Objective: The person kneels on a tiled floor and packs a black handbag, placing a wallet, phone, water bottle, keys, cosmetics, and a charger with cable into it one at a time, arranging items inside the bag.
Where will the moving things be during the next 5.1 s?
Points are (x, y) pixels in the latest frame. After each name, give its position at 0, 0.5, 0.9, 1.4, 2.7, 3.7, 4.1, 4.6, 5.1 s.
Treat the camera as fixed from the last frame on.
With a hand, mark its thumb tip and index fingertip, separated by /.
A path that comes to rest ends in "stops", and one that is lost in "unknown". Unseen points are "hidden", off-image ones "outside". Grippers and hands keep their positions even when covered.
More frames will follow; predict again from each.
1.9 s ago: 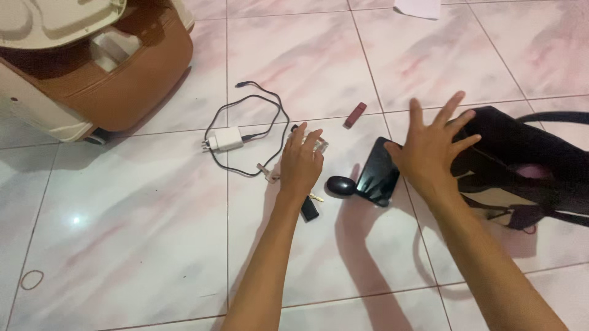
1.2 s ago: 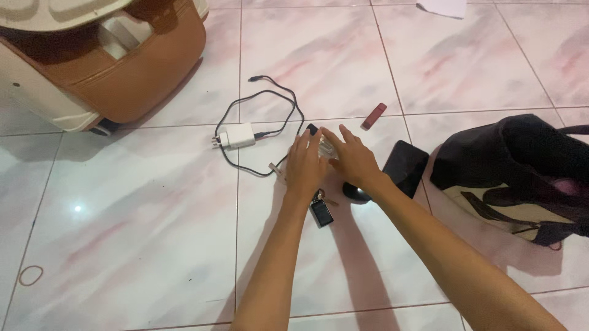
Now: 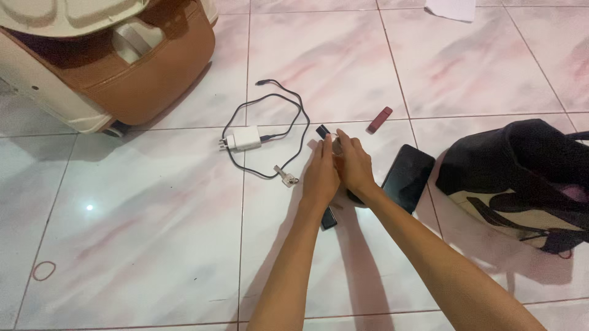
clear glass perfume bottle with black cap: (335, 145) (357, 148) (385, 149) (448, 136) outside (553, 186) (538, 193) (534, 201) (530, 205)
black handbag with beige panel: (515, 182) (515, 182) (515, 182) (515, 182) (515, 182) (521, 198) (527, 197) (524, 196) (516, 202)
left hand: (328, 163)/(327, 134) (350, 167)/(352, 134) (375, 171)/(382, 134) (436, 166)/(465, 123) (576, 197)/outside (524, 225)/(573, 198) (521, 214)/(557, 201) (550, 200)/(547, 188) (511, 194)/(509, 186)
right hand: (336, 158)/(339, 130) (353, 162)/(364, 136) (376, 164)/(390, 135) (433, 142)/(460, 111) (583, 186)/outside (555, 208)/(548, 171) (556, 205)/(536, 177) (546, 209)/(527, 182) (544, 212)/(519, 187)

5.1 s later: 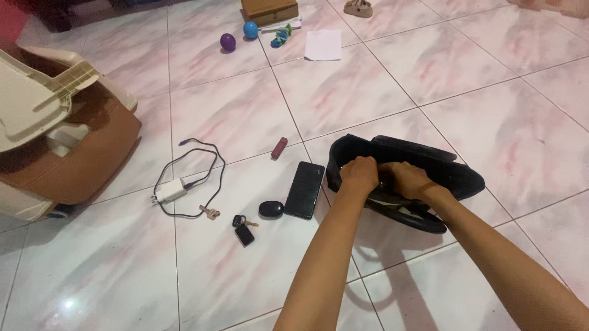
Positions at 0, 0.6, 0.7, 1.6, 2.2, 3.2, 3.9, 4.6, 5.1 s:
left hand: (369, 174)/(369, 169) (366, 167)/(370, 167) (366, 169)/(369, 168) (372, 171)/(369, 158) (355, 171)/(354, 159) (320, 168)/(318, 143) (298, 180)/(290, 159) (294, 184)/(285, 172) (301, 181)/(297, 190)
right hand: (392, 180)/(374, 167) (381, 183)/(382, 167) (381, 182)/(382, 166) (386, 181)/(394, 164) (371, 190)/(374, 165) (321, 186)/(321, 151) (298, 190)/(307, 162) (291, 191)/(315, 169) (300, 187)/(326, 171)

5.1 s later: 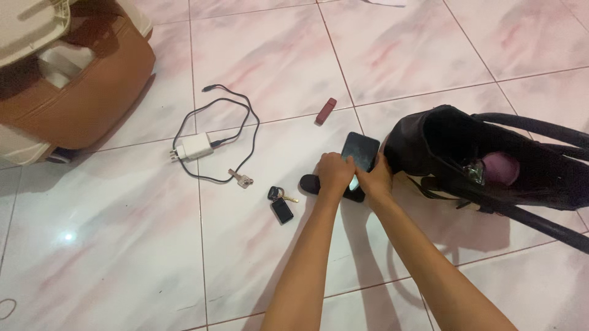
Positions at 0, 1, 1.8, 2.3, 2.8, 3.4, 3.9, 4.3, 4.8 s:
black smartphone: (358, 161) (360, 150) (472, 107) (519, 112) (513, 127) (518, 160) (494, 166) (470, 159) (464, 163)
black handbag with beige panel: (483, 161) (483, 161) (483, 161) (483, 161) (483, 161) (468, 170) (468, 165) (459, 162) (456, 161)
left hand: (350, 157)/(341, 166) (343, 145)/(340, 146) (437, 105)/(427, 106) (481, 118)/(463, 117) (474, 135)/(460, 134) (480, 166)/(468, 160) (457, 152)/(462, 141) (439, 146)/(445, 135) (444, 146)/(445, 131)
right hand: (349, 163)/(380, 149) (358, 158)/(369, 145) (465, 119)/(489, 89) (514, 134)/(552, 92) (537, 153)/(552, 123) (532, 177)/(533, 153) (495, 173)/(485, 148) (476, 165)/(468, 137) (473, 163)/(461, 134)

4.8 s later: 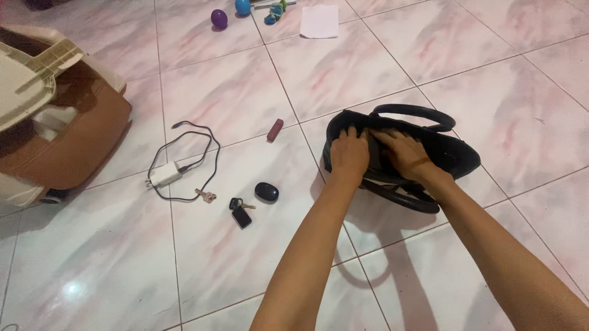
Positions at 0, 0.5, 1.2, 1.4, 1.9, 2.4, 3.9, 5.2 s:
left hand: (361, 142)/(362, 130) (363, 145)/(360, 135) (362, 145)/(359, 142) (359, 148)/(359, 142) (350, 148)/(356, 129) (304, 139)/(309, 117) (193, 177)/(184, 163) (192, 183)/(189, 173)
right hand: (387, 153)/(373, 131) (385, 154)/(370, 132) (383, 156)/(373, 136) (385, 157)/(373, 136) (372, 155)/(366, 135) (311, 134)/(314, 108) (208, 165)/(212, 157) (200, 176)/(205, 163)

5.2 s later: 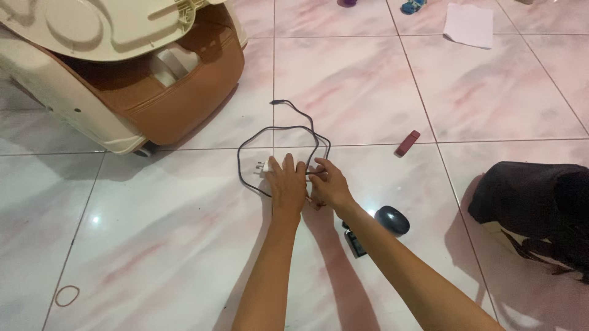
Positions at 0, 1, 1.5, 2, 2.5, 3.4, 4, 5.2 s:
white charger with black cable: (282, 168) (328, 172) (359, 172) (424, 180) (545, 194) outside outside outside
left hand: (297, 179)/(297, 168) (343, 189)/(346, 169) (365, 191)/(378, 172) (448, 220)/(428, 160) (527, 258)/(484, 151) (575, 180)/(585, 192) outside outside
right hand: (312, 176)/(315, 161) (354, 170)/(357, 155) (379, 171)/(365, 162) (432, 177)/(414, 162) (553, 188)/(507, 159) outside outside outside

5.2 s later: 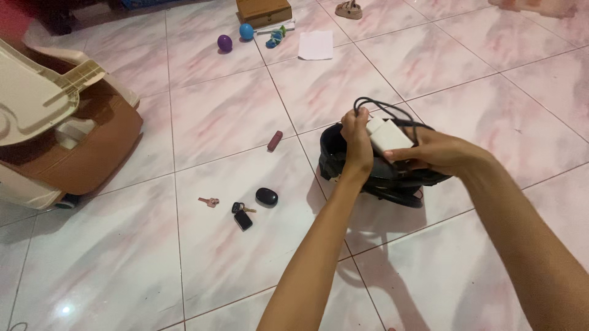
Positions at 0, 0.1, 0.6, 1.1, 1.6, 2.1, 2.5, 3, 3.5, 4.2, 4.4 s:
white charger with black cable: (389, 139) (397, 140) (422, 164) (418, 161) (413, 154) (412, 158) (411, 161) (409, 166) (403, 166) stops
left hand: (361, 111)/(366, 115) (353, 116)/(365, 118) (386, 180)/(392, 174) (405, 185)/(404, 182) (396, 182)/(400, 184) (393, 188)/(398, 190) (388, 191)/(398, 191) (395, 188)/(402, 183) (400, 192)/(404, 193) (396, 190)/(409, 182) (396, 188)/(405, 180)
right hand: (386, 155)/(389, 152) (396, 162)/(404, 151) (433, 178)/(439, 164) (418, 171)/(437, 160) (418, 147)/(425, 155) (407, 153)/(420, 143) (398, 170)/(410, 166) (430, 180)/(432, 166) (413, 151)/(414, 146) (431, 182)/(426, 175) (430, 183)/(423, 168)

